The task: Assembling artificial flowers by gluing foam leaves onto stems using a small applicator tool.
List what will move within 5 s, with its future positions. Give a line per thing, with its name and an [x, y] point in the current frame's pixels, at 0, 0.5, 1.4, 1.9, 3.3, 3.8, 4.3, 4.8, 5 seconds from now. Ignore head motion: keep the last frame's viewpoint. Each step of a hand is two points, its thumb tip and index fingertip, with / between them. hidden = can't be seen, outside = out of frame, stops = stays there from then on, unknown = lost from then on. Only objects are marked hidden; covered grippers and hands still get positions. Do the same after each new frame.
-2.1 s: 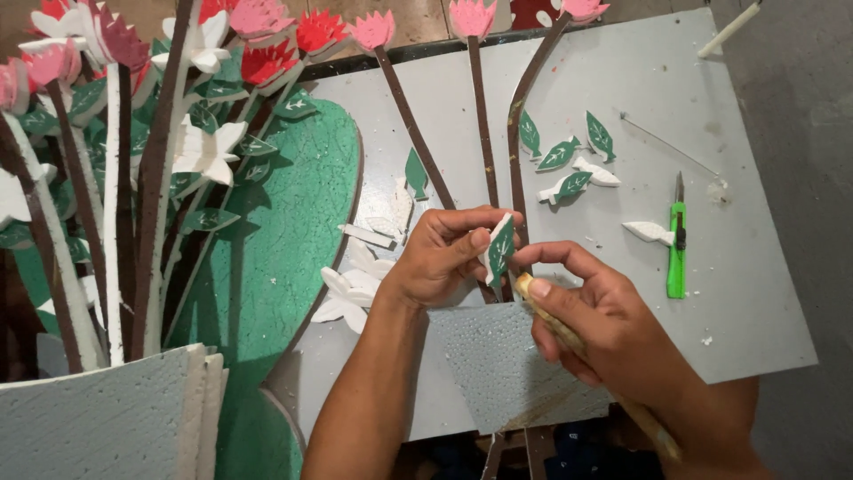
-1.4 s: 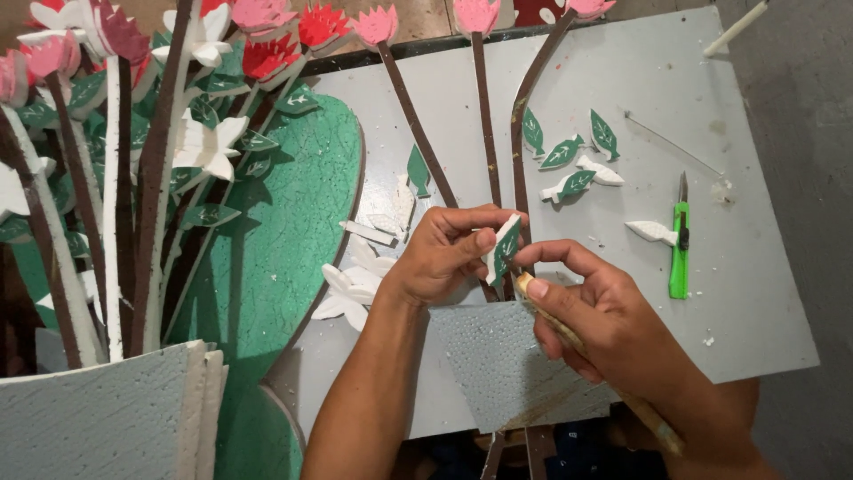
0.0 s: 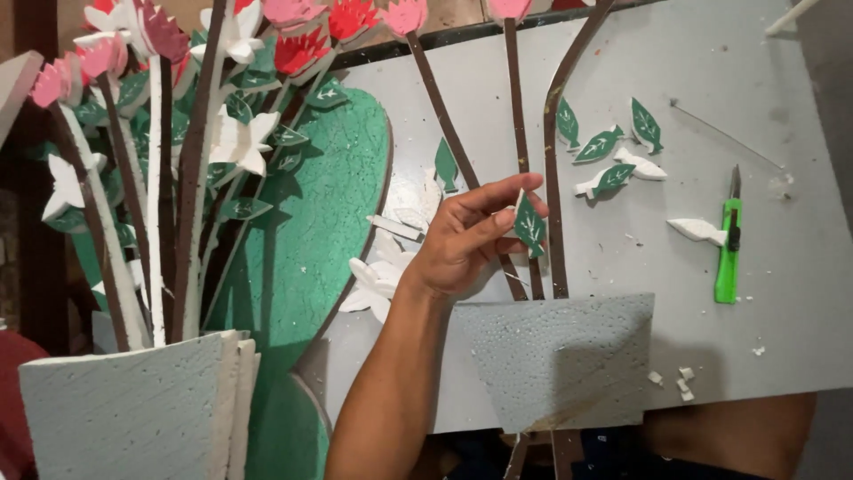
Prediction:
wooden-handled craft tool: hidden hidden [596, 229] [733, 198] [710, 219] [675, 218] [626, 312] [542, 286] [541, 284]
green foam leaf: [529, 224] [535, 214] [549, 221] [621, 210] stops
green foam leaf: hidden hidden hidden hidden [515, 184] [506, 191] [511, 204] [515, 219] [516, 221]
white foam leaf: [697, 231] [697, 231] [697, 231] [697, 231] [687, 236] [619, 233] stops
left hand: [514, 215]/[533, 180] [515, 211]/[530, 179] [526, 216]/[542, 181] [494, 194]/[503, 165] [494, 197]/[490, 191] [495, 205]/[497, 161] [499, 214]/[506, 164] [505, 235]/[513, 188] [507, 237]/[516, 192]

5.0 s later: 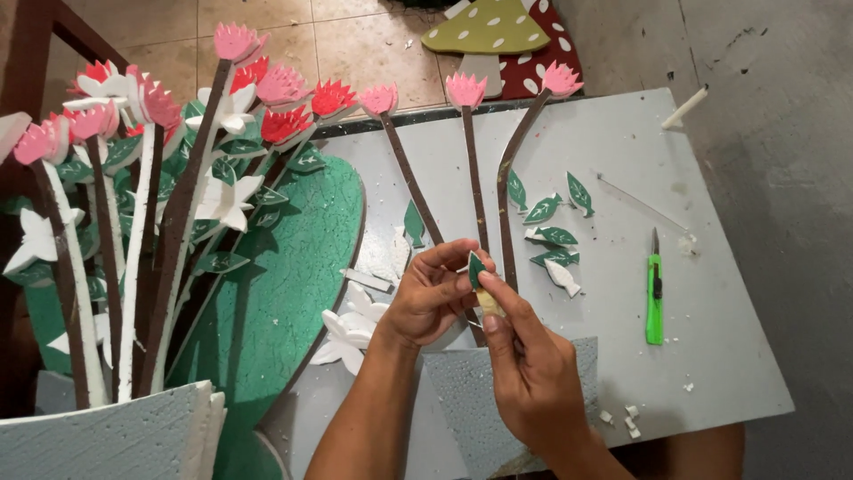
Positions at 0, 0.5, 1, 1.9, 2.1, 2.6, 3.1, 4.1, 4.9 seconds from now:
wooden-handled craft tool: [498, 324] [496, 327] [500, 331] [508, 344] [510, 347] [533, 347] [533, 365] [535, 364] [535, 373]
green foam leaf: [476, 271] [476, 276] [478, 278] [481, 283] stops
right hand: [492, 326]/[483, 278] [493, 331]/[483, 284] [498, 338]/[487, 287] [502, 350]/[491, 285] [505, 352]/[492, 287] [525, 331]/[508, 297] [518, 309]/[493, 286] [517, 304]/[494, 281] [510, 310]/[490, 283]

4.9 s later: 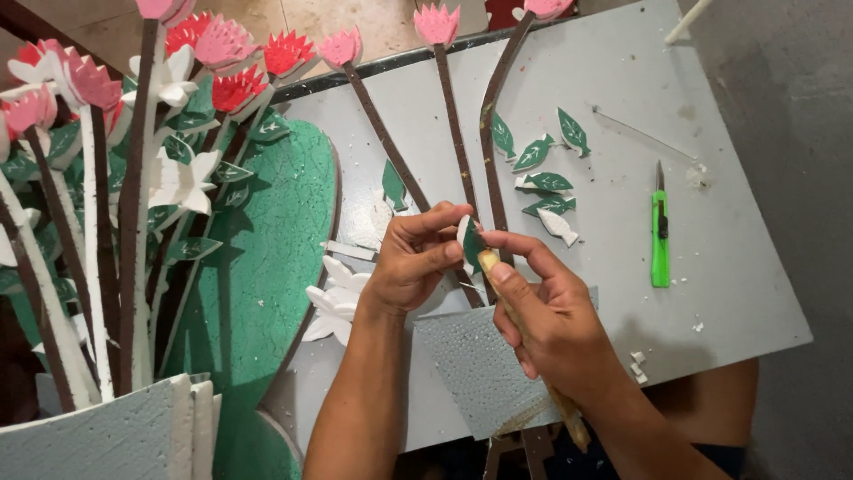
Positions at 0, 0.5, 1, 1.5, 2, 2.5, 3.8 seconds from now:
wooden-handled craft tool: [526, 333] [529, 341] [534, 346] [533, 350] [494, 293] [497, 293] [509, 304]
right hand: [495, 269]/[474, 241] [496, 272]/[476, 239] [500, 279]/[474, 240] [497, 285]/[474, 231] [480, 291]/[476, 249] [484, 290]/[476, 249] [497, 301]/[480, 251]

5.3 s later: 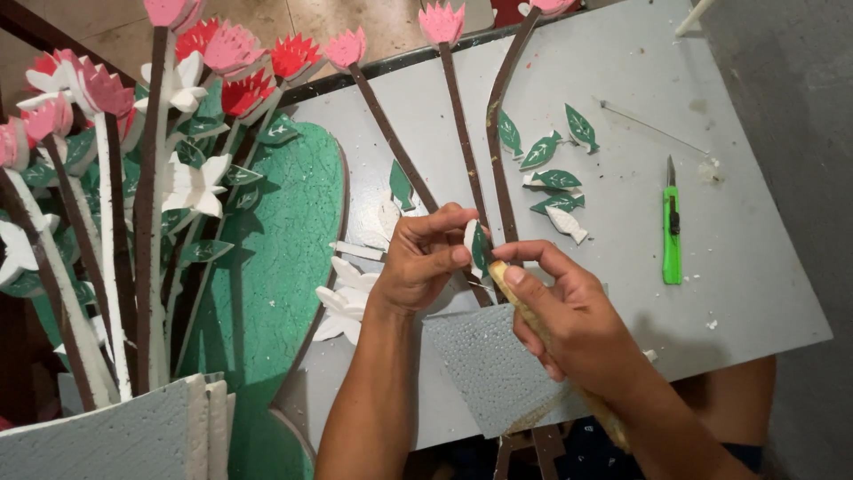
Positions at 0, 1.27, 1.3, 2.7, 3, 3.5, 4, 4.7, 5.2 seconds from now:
wooden-handled craft tool: [544, 336] [525, 247] [527, 243] [526, 264] [509, 272] [507, 252] [588, 241] [499, 290] [501, 292]
left hand: [468, 255]/[475, 215] [474, 259]/[488, 218] [476, 260]/[490, 219] [465, 248]/[469, 202] [466, 248]/[471, 203] [468, 252]/[475, 210] [459, 248]/[461, 207] [460, 252]/[454, 222] [461, 256]/[458, 228]
right hand: [511, 272]/[490, 263] [490, 262]/[495, 223] [496, 255]/[497, 221] [494, 268]/[492, 241] [482, 272]/[474, 249] [474, 248]/[474, 226] [587, 232]/[554, 190] [491, 298]/[479, 249] [492, 299]/[481, 251]

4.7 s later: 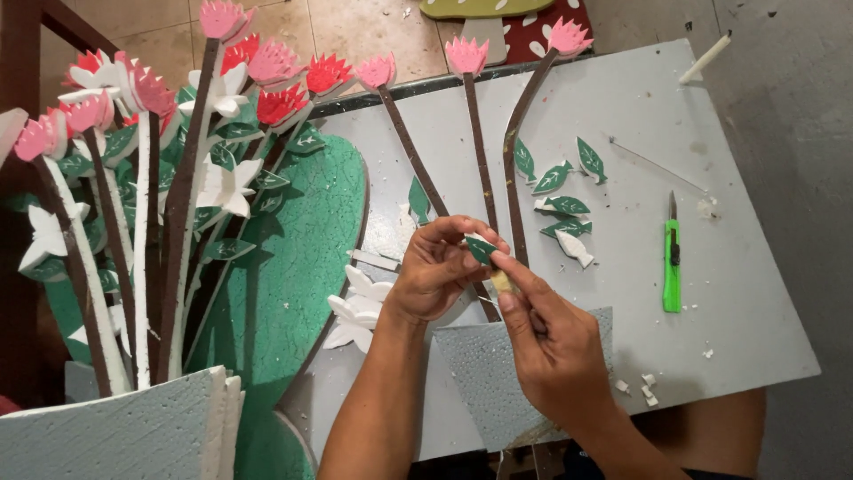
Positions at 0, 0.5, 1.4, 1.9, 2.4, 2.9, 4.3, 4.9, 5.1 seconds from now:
wooden-handled craft tool: [513, 296] [516, 297] [526, 313] [550, 355] [550, 354] [552, 352] [527, 313] stops
green foam leaf: [481, 249] [483, 253] [491, 258] stops
left hand: [476, 260]/[474, 231] [477, 263]/[476, 237] [480, 266]/[481, 237] [478, 272]/[481, 235] [483, 273]/[489, 239] [486, 274]/[492, 240] [480, 266]/[494, 227] [480, 273]/[496, 235] [480, 274]/[494, 234]
right hand: [505, 302]/[496, 257] [507, 303]/[498, 258] [516, 305]/[500, 261] [532, 301]/[509, 266] [527, 298]/[505, 266] [528, 296]/[506, 266] [514, 311]/[507, 268] stops

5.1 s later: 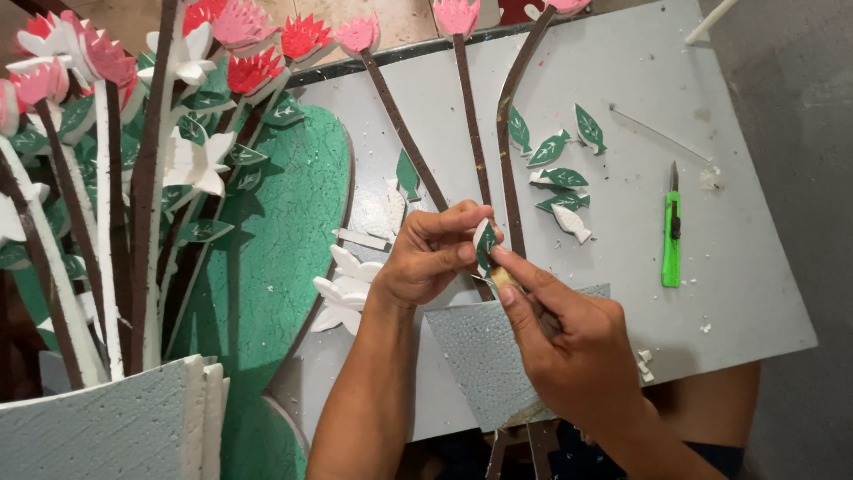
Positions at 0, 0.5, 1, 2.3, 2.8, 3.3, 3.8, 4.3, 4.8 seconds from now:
wooden-handled craft tool: [522, 300] [524, 299] [537, 320] [547, 341] [548, 341] [544, 341] [534, 324] [512, 346] [493, 327]
green foam leaf: [484, 244] [487, 249] [487, 253] [488, 252] [487, 250] [489, 251] [485, 245] [481, 235] [475, 216]
left hand: [473, 254]/[488, 212] [475, 257]/[487, 217] [474, 257]/[494, 216] [477, 256]/[493, 216] [477, 255]/[494, 214] [477, 255]/[493, 214] [471, 248]/[490, 208] [468, 243]/[480, 199] [462, 225]/[465, 181]
right hand: [504, 296]/[500, 249] [511, 301]/[500, 251] [522, 295]/[501, 250] [517, 288]/[497, 245] [520, 287]/[496, 241] [518, 286]/[498, 242] [524, 311]/[507, 240] [482, 343]/[473, 256] [483, 319]/[457, 263]

